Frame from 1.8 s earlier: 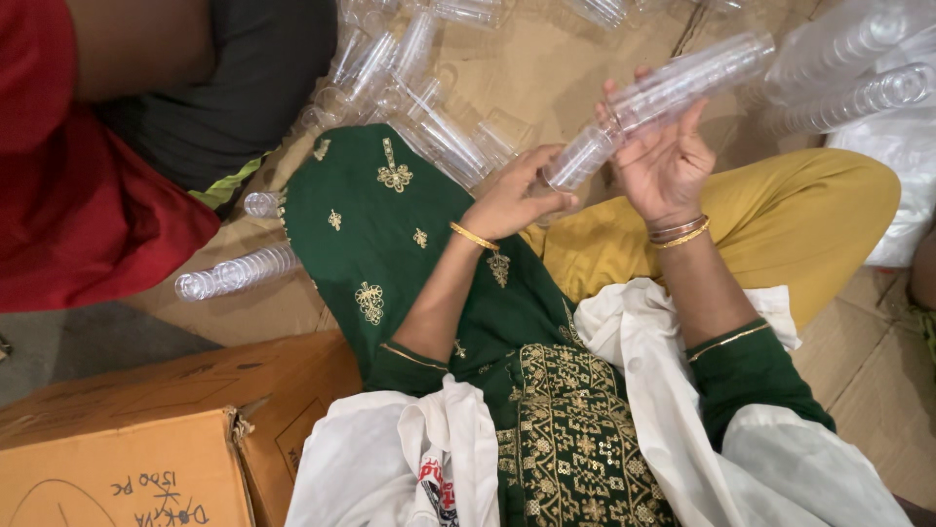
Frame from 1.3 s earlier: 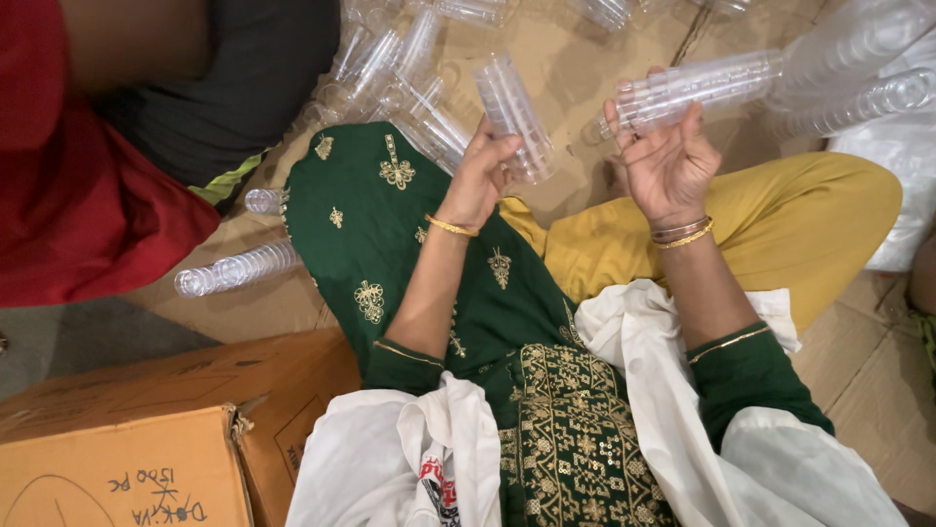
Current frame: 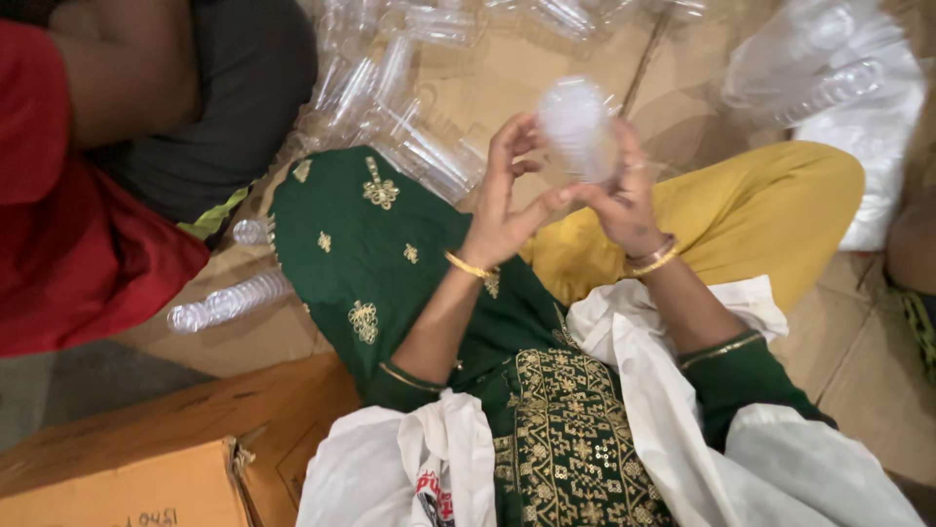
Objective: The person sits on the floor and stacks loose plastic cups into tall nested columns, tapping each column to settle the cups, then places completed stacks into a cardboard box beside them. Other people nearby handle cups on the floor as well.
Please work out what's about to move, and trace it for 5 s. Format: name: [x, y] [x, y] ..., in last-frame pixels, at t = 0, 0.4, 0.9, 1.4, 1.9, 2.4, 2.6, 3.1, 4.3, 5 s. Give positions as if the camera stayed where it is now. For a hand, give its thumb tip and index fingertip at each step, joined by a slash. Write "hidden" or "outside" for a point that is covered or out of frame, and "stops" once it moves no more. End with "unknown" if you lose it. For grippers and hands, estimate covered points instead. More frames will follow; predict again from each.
tall stack of clear plastic cups: [579, 126] hidden hidden hidden outside [900, 333] [884, 325] [880, 318] stops
stack of clear plastic cups: hidden hidden hidden hidden hidden hidden hidden hidden [631, 46] [536, 100]
clear plastic cup: hidden [591, 127] [591, 127] [591, 127] [591, 127] [591, 127] [591, 127] [593, 121] [546, 41] hidden
left hand: [561, 192]/[527, 128] [719, 385]/[777, 362] [702, 398]/[738, 376] [729, 370]/[750, 342] [681, 340]/[704, 317] [651, 255]/[660, 239] [629, 236]/[638, 216] [589, 142]/[586, 96] [543, 53]/[541, 12] [529, 110]/[501, 63]
right hand: [577, 185]/[613, 120] [848, 63]/[911, 21] unknown

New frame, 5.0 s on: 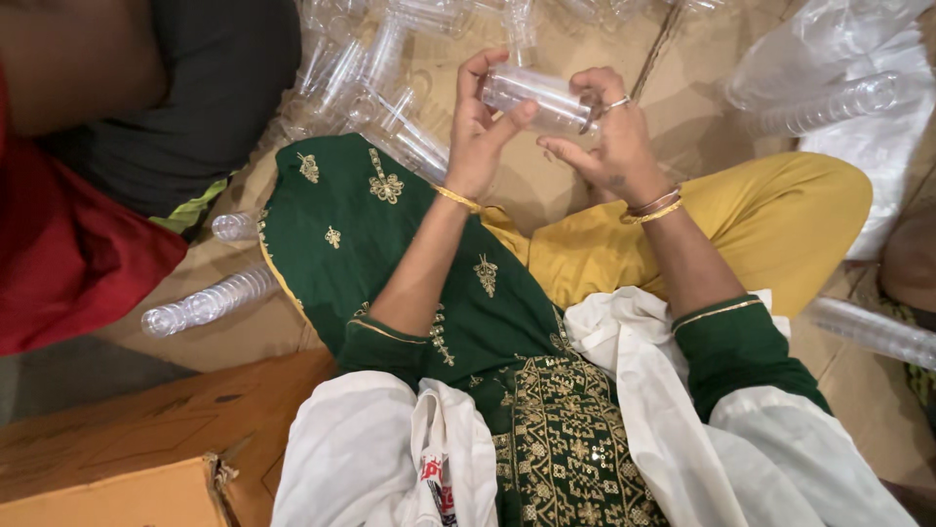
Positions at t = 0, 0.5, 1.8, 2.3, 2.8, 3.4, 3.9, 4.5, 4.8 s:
stack of clear plastic cups: [538, 98] [543, 105] [561, 106] [539, 127] [534, 120] [536, 125] [541, 117] [555, 113] [602, 88]
left hand: [531, 109]/[502, 56] [518, 96]/[502, 68] [508, 131]/[500, 97] [509, 128]/[508, 94] [526, 120]/[519, 76] [532, 121]/[511, 64] [506, 93]/[503, 57] [505, 91]/[493, 63] [491, 167]/[469, 129]
right hand: [541, 146]/[577, 83] [567, 124]/[569, 107] [554, 130]/[556, 101] [534, 163]/[549, 104] [535, 159]/[549, 103] [556, 135]/[552, 105] [610, 84]/[560, 96] [583, 109]/[557, 99] [644, 70]/[573, 85]

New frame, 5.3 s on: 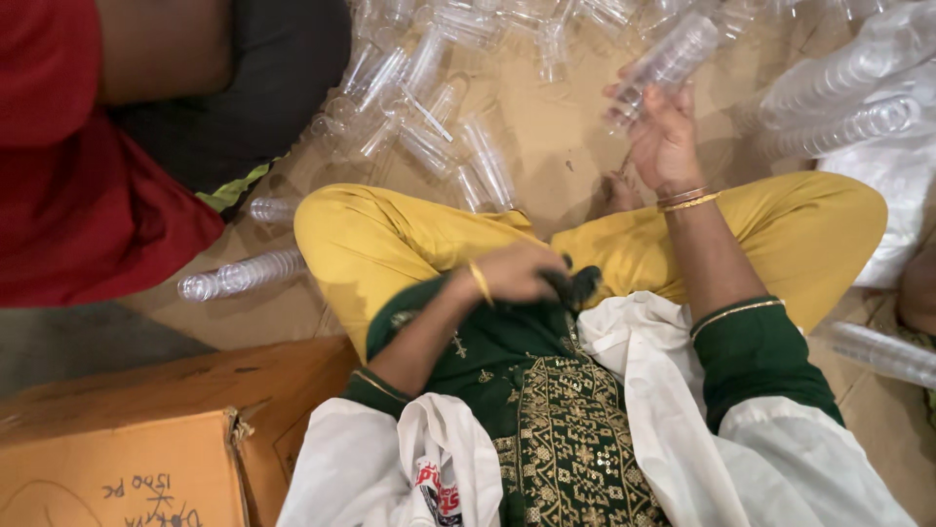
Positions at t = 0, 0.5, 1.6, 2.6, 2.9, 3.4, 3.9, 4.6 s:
stack of clear plastic cups: [664, 70] [706, 82] [694, 110] stops
short stack of clear plastic cups: hidden hidden hidden [546, 121] [557, 116] [531, 121] [531, 119] [520, 125]
left hand: [549, 296]/[561, 279] [590, 340]/[591, 322] [517, 145]/[503, 70] [466, 92]/[466, 79] [437, 85]/[446, 79] [489, 106]/[487, 87] [488, 106]/[485, 86] [508, 126]/[494, 82]
right hand: [651, 90]/[654, 62] [669, 78]/[734, 66] [593, 154]/[624, 130] [565, 147]/[571, 110] [599, 122]/[570, 117] [555, 167]/[584, 122] [554, 168]/[583, 121] [548, 173]/[579, 128]

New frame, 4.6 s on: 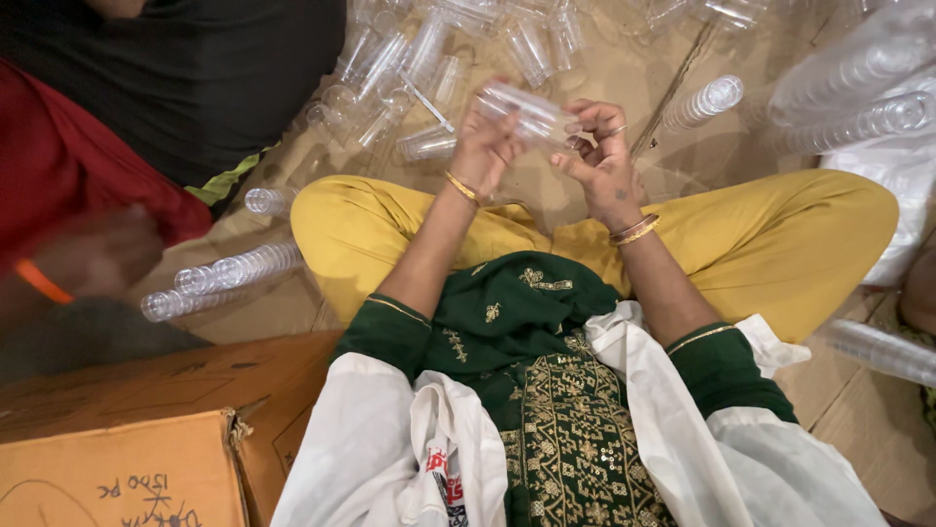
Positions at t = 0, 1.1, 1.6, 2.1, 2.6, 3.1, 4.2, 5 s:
short stack of clear plastic cups: [524, 116] [554, 120] [525, 130] [530, 121] stops
small stack of clear plastic cups: [479, 180] [479, 180] [479, 180] [479, 180] [483, 177] [507, 170] [519, 147] [493, 160]
left hand: [511, 117]/[497, 71] [568, 145]/[548, 92] [545, 150]/[521, 98] [330, 154]/[293, 125] [328, 142]/[292, 135] [456, 150]/[454, 120] [503, 158]/[497, 115] [390, 144]/[379, 119]
right hand: [553, 165]/[585, 120] [566, 149]/[597, 127] [541, 169]/[564, 116] [535, 176]/[540, 142] [499, 220]/[480, 191] [507, 201]/[520, 153] [517, 180]/[533, 131] [515, 188]/[509, 138]

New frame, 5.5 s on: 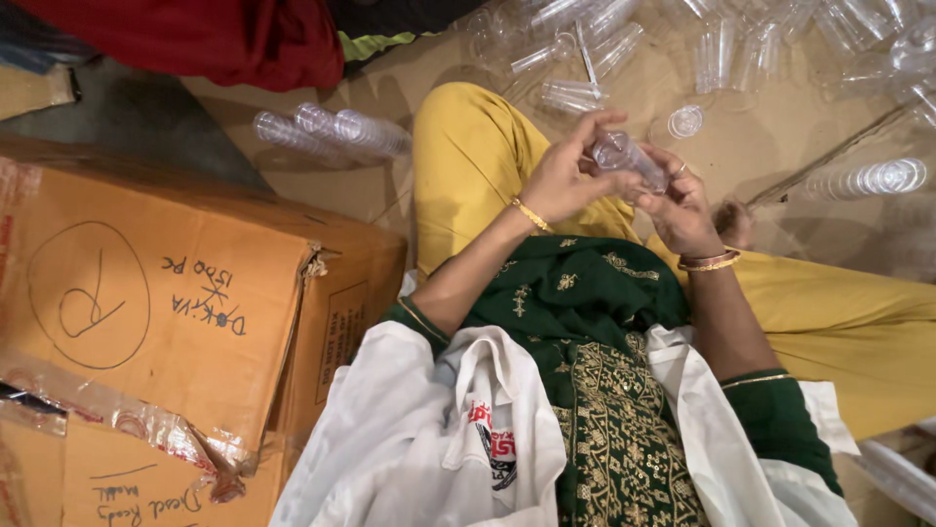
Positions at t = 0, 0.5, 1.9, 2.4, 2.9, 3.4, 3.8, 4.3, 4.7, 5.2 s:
short stack of clear plastic cups: [684, 122] [684, 122] [718, 133] [799, 162] [675, 138] [667, 127] [671, 126] [671, 111] [670, 118] [676, 111]
small stack of clear plastic cups: [629, 161] [476, 144] [379, 194] stops
left hand: [628, 182]/[621, 119] [496, 154]/[450, 113] [582, 100]/[601, 65] [644, 119]/[662, 70] [629, 156]/[660, 109] [627, 141]/[658, 100] [619, 132]/[648, 96] [638, 103]/[658, 45] [640, 95]/[658, 60] [646, 110]/[656, 66]
right hand: [644, 199]/[641, 148] [636, 192]/[675, 133] [714, 131]/[736, 114] [816, 171]/[802, 137] [696, 191]/[729, 139] [712, 198]/[794, 119] [690, 189]/[750, 121] [680, 179]/[787, 143] [659, 174]/[730, 126] [693, 163]/[759, 118]

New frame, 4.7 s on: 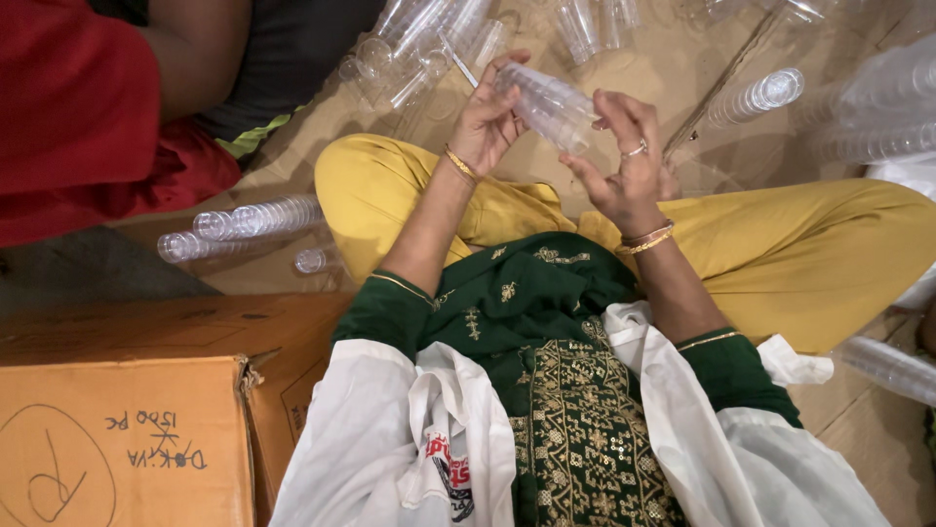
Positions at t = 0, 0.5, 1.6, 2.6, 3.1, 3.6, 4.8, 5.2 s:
stack of clear plastic cups: [756, 97] [756, 97] [756, 97] [751, 74] [682, 84] [560, 124] [742, 176] [912, 480]
short stack of clear plastic cups: [547, 105] [551, 95] [541, 97] [497, 80] [487, 73] [492, 76] hidden hidden
left hand: [515, 91]/[523, 50] [527, 102]/[523, 55] [535, 114]/[557, 65] [489, 90]/[505, 51] [479, 81]/[499, 47] [500, 94]/[510, 67] [515, 143]/[536, 71] [518, 135]/[534, 88]
right hand: [559, 158]/[600, 98] [586, 138]/[628, 78] [569, 160]/[610, 124] [723, 53]/[800, 54] [721, 80]/[665, 60] [640, 92]/[574, 117] [664, 231]/[726, 182] [828, 433]/[897, 471]

